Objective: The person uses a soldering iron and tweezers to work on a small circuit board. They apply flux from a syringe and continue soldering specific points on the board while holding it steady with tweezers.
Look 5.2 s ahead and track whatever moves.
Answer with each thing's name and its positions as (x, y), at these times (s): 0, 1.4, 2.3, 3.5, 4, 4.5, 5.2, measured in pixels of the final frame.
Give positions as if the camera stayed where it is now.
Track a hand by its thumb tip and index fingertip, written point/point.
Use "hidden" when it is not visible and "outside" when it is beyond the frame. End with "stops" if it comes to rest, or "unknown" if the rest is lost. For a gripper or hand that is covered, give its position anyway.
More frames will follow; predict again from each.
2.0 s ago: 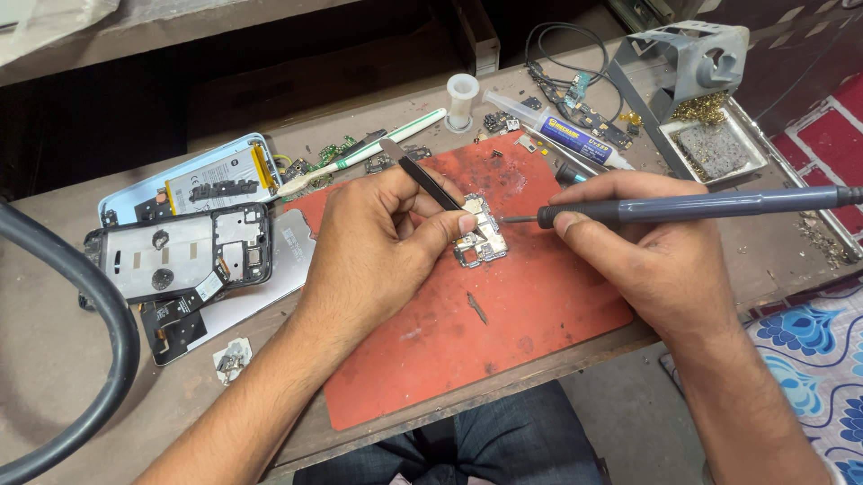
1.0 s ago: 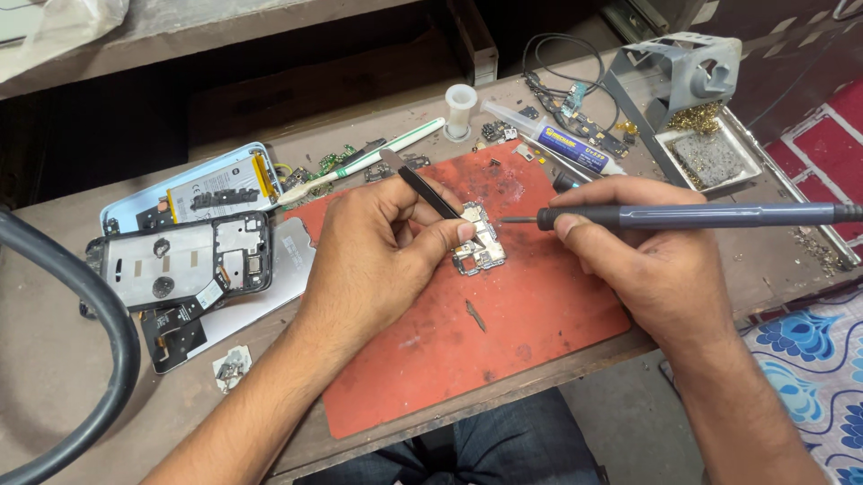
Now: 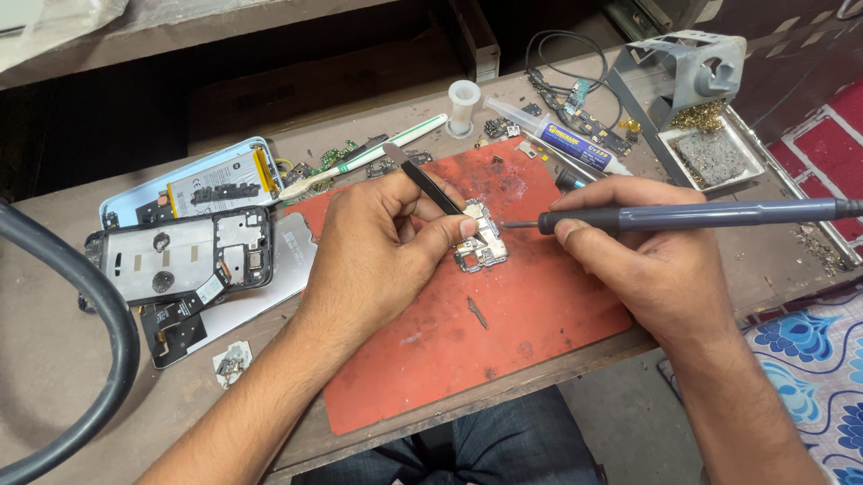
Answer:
black and steel tweezers: (431, 189) (430, 188) (429, 189) (429, 187) (414, 146) (465, 187) (455, 189)
left hand: (468, 224)/(457, 221) (466, 224)/(457, 221) (467, 224)/(456, 220) (466, 224)/(457, 220) (444, 183)/(441, 170) (445, 194)/(455, 166) (365, 212)/(352, 199)

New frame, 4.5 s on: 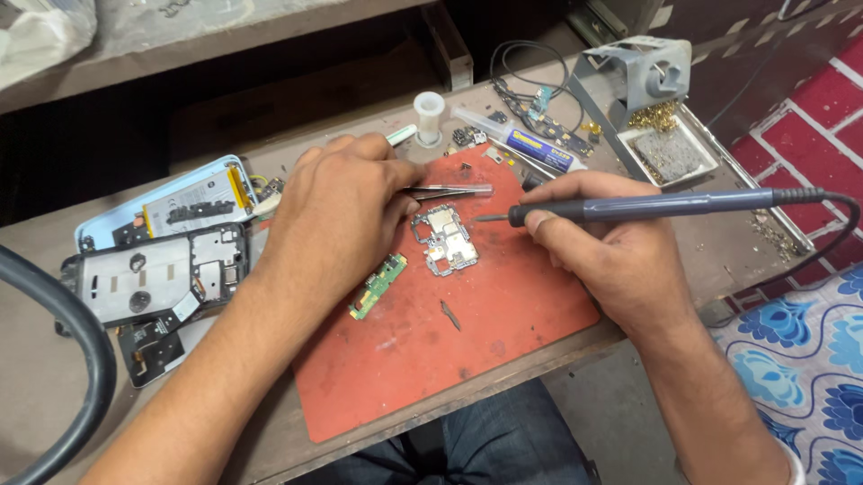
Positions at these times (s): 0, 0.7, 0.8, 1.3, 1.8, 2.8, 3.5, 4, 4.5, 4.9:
black and steel tweezers: (431, 193) (420, 195) (420, 195) (420, 195) (420, 195) (420, 195) (429, 196) (390, 139) (406, 167) (404, 170)
left hand: (412, 201)/(421, 173) (331, 221)/(318, 208) (335, 225)/(321, 212) (332, 240)/(322, 225) (355, 258)/(348, 239) (385, 253)/(385, 229) (395, 200)/(406, 187) (411, 182)/(407, 168) (426, 193)/(418, 196) (424, 196)/(416, 196)

